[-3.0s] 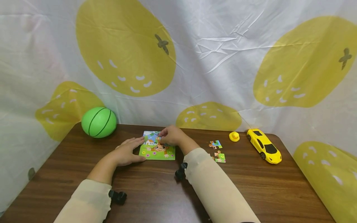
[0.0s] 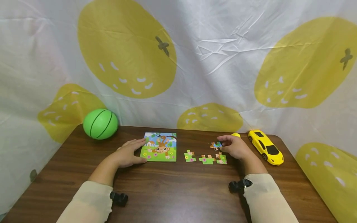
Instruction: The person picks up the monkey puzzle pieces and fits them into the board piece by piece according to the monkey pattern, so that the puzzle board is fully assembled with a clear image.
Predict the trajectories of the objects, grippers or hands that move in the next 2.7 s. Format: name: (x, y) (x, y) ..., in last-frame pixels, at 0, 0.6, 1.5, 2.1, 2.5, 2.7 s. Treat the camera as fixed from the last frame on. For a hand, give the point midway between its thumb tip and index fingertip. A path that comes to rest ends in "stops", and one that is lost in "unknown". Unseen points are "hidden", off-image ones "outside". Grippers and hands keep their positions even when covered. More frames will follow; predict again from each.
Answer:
blue and orange puzzle piece: (217, 146) (217, 146) (215, 141) (187, 143) (172, 144) (170, 144)
right hand: (218, 142) (218, 144) (216, 138) (189, 138) (176, 139) (173, 139)

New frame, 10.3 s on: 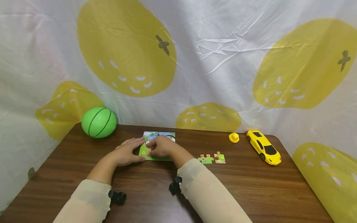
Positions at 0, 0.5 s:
right hand: (151, 149) (155, 143)

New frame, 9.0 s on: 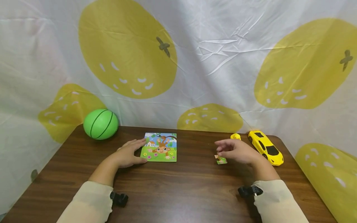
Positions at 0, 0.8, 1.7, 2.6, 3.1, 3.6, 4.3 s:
green corner puzzle piece with monkey hand: (221, 160) (221, 159) (210, 155) (171, 153) stops
right hand: (216, 147) (219, 156) (211, 153) (174, 149) stops

